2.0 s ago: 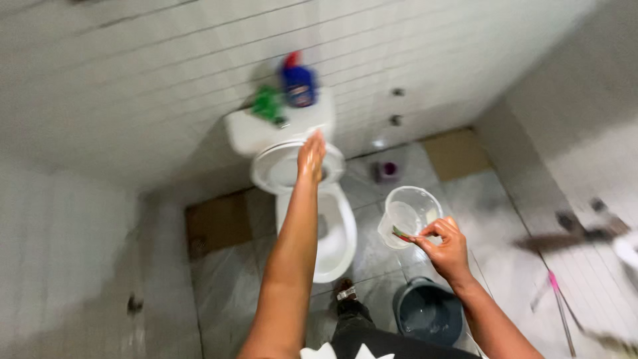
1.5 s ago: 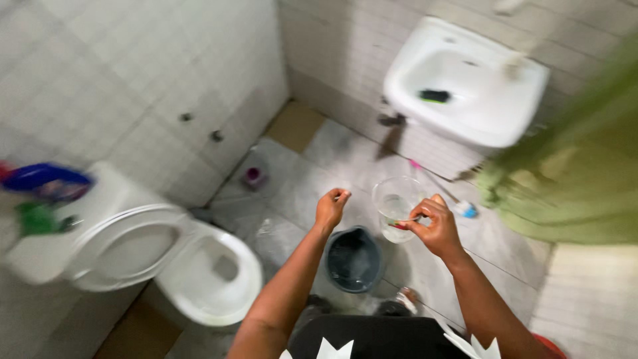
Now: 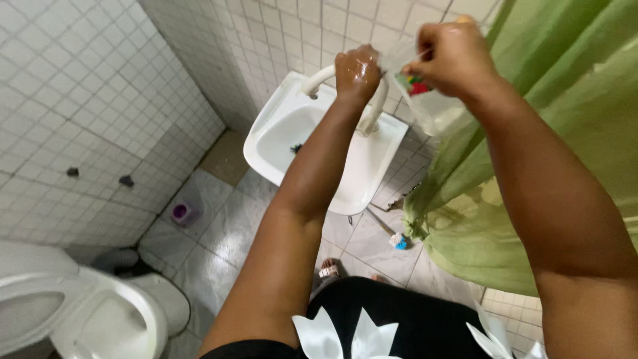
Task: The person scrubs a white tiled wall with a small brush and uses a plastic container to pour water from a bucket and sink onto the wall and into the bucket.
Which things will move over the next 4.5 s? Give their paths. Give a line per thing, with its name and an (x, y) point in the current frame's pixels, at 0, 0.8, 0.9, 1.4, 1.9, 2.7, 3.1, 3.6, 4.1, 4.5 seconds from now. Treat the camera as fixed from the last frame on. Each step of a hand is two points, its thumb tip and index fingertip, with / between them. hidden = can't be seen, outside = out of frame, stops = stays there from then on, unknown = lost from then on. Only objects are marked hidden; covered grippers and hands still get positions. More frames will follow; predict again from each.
clear plastic container with a red and green label: (427, 90) (450, 164) (441, 167) (381, 185) (336, 181) (347, 154) (337, 131) (417, 173) (377, 144) (403, 158)
green scrub brush with black bristles: (297, 150) (297, 150) (297, 150) (297, 150) (297, 150) (297, 150) (297, 150) (297, 150) (297, 150) (311, 151)
left hand: (378, 61)/(377, 63) (397, 168)/(385, 149) (395, 162)/(386, 148) (342, 191)/(335, 197) (281, 167)/(264, 148) (314, 177)/(304, 168) (314, 178)/(305, 174) (374, 184)/(363, 186) (348, 136)/(348, 138) (318, 158)/(319, 145)
right hand: (404, 71)/(424, 55) (439, 166)/(447, 152) (433, 174)/(435, 159) (382, 195)/(384, 181) (323, 185)/(326, 171) (332, 131)/(345, 126) (341, 127)/(354, 128) (407, 177)/(413, 165) (374, 152)/(382, 141) (404, 164)/(417, 153)

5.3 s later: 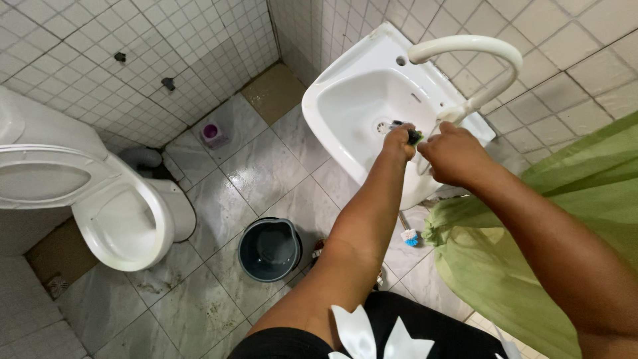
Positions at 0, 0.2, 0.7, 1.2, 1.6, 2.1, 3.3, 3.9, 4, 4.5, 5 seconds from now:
clear plastic container with a red and green label: (469, 160) (492, 157) (481, 160) (439, 143) (382, 177) (324, 240) (305, 249) (290, 253) (288, 254) (251, 215) (254, 133)
grey-blue plastic bucket: (270, 249) (270, 249) (270, 249) (270, 249) (270, 249) (270, 249) (278, 245) (283, 295) (279, 294) (258, 224) (218, 166)
green scrub brush with black bristles: (408, 134) (407, 143) (391, 144) (378, 131) (388, 128) stops
left hand: (411, 122)/(413, 124) (405, 129)/(411, 136) (394, 151)/(387, 152) (381, 134)/(367, 123) (323, 142)/(317, 145) (287, 248)/(280, 251) (275, 267)/(255, 263) (240, 340)/(219, 297) (235, 342)/(212, 298) (216, 260)/(192, 223) (191, 187)/(166, 165)
right hand: (434, 174)/(430, 157) (445, 159)/(431, 150) (449, 171)/(449, 154) (446, 158)/(457, 156) (401, 190)/(405, 186) (342, 249)/(344, 246) (319, 252)/(320, 250) (299, 234)/(292, 234) (297, 229)/(289, 231) (258, 206)/(258, 202) (248, 128)/(260, 123)

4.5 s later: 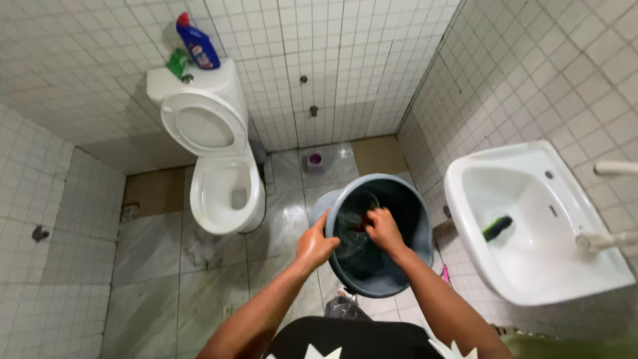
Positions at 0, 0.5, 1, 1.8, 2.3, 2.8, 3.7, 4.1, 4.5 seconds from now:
clear plastic container with a red and green label: (357, 229) (403, 168) outside (351, 128) (361, 160) (360, 127) (390, 14) (366, 130) (357, 149)
grey-blue plastic bucket: (373, 235) (349, 181) (329, 134) (335, 124) (362, 136) (343, 127) (335, 125) (343, 127) (361, 130)
left hand: (335, 243)/(328, 207) (327, 184)/(316, 160) (303, 128)/(300, 109) (315, 117)/(311, 104) (338, 129)/(333, 127) (326, 125)/(319, 124) (318, 122)/(311, 121) (330, 125)/(325, 125) (335, 122)/(333, 123)
right hand: (367, 225)/(369, 222) (401, 163)/(410, 163) outside (353, 124)/(359, 124) (361, 145)/(362, 150) (363, 121)/(368, 125) (399, 4)/(405, 8) (369, 125)/(372, 128) (365, 138)/(359, 139)

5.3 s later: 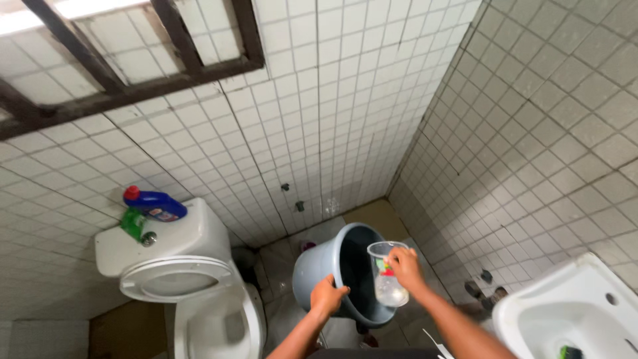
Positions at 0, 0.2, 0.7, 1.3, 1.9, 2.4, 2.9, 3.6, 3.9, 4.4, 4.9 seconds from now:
clear plastic container with a red and green label: (389, 272) (373, 167) (411, 75) (375, 274) (380, 274) (398, 212) (440, 61) (375, 280) (380, 273) (379, 281) (393, 111)
grey-blue plastic bucket: (348, 274) (339, 274) (342, 262) (375, 269) (387, 284) (340, 276) (352, 261) (380, 272) (392, 284) (350, 275) (334, 262)
left hand: (346, 288)/(338, 284) (333, 288)/(324, 285) (330, 280)/(325, 276) (359, 283)/(351, 280) (359, 290)/(352, 290) (330, 288)/(323, 288) (334, 275)/(328, 274) (356, 285)/(351, 282) (358, 294)/(350, 293) (342, 290)/(334, 288) (323, 281)/(317, 281)
right hand: (385, 256)/(389, 258) (383, 145)/(385, 146) (414, 78)/(422, 83) (384, 261)/(383, 266) (390, 270)/(391, 269) (392, 200)/(401, 179) (447, 70)/(454, 74) (388, 261)/(383, 263) (388, 267)/(387, 269) (382, 271)/(386, 273) (396, 117)/(406, 120)

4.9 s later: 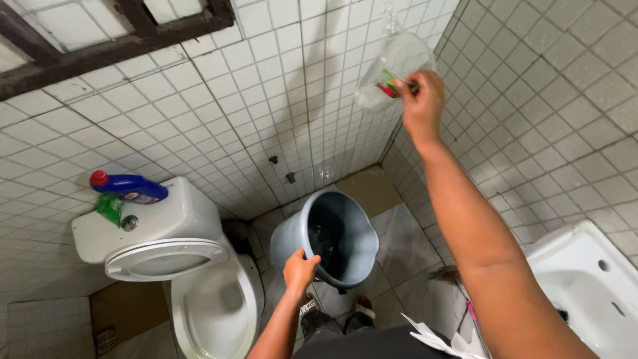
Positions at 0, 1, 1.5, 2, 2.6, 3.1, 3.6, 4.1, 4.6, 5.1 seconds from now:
clear plastic container with a red and green label: (393, 75) (391, 265) (388, 250) (603, 39) (420, 229) (387, 259) (381, 243) (484, 217) (567, 91) (426, 211)
grey-blue plastic bucket: (328, 238) (402, 269) (368, 254) (360, 239) (392, 244) (398, 273) (377, 257) (353, 240) (383, 232) (388, 241)
left hand: (317, 258)/(311, 258) (369, 275)/(358, 272) (357, 267)/(349, 264) (347, 254)/(340, 252) (372, 257)/(367, 253) (364, 277)/(351, 273) (354, 264)/(346, 262) (342, 248)/(334, 245) (362, 243)/(355, 241) (367, 251)/(361, 249)
right hand: (396, 82)/(408, 85) (390, 241)/(389, 242) (400, 252)/(403, 254) outside (427, 223)/(430, 225) (394, 243)/(391, 246) (390, 246)/(393, 247) (486, 195)/(485, 196) (587, 59)/(603, 56) (431, 212)/(438, 215)

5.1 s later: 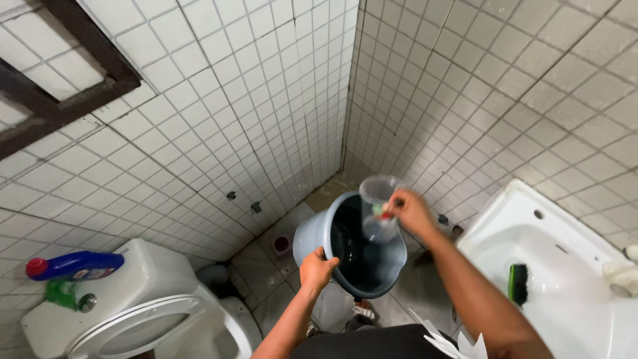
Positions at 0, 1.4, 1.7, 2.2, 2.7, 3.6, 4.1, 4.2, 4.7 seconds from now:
clear plastic container with a red and green label: (380, 207) (423, 239) (567, 93) (410, 234) (363, 276) (589, 130) (426, 235) (404, 263) (364, 320)
grey-blue plastic bucket: (353, 245) (350, 275) (348, 264) (361, 266) (366, 287) (360, 261) (377, 274) (375, 283) (377, 332)
left hand: (336, 261)/(330, 261) (342, 287)/(331, 286) (336, 280)/(329, 281) (346, 284)/(340, 284) (338, 298)/(323, 296) (348, 273)/(332, 277) (355, 289)/(345, 289) (354, 298)/(343, 301) (351, 352)/(340, 347)
right hand: (385, 207)/(392, 208) (433, 208)/(440, 202) (590, 78)/(604, 91) (419, 233)/(421, 233) (368, 263)/(364, 266) outside (442, 237)/(444, 237) (417, 265)/(420, 265) (379, 298)/(378, 298)

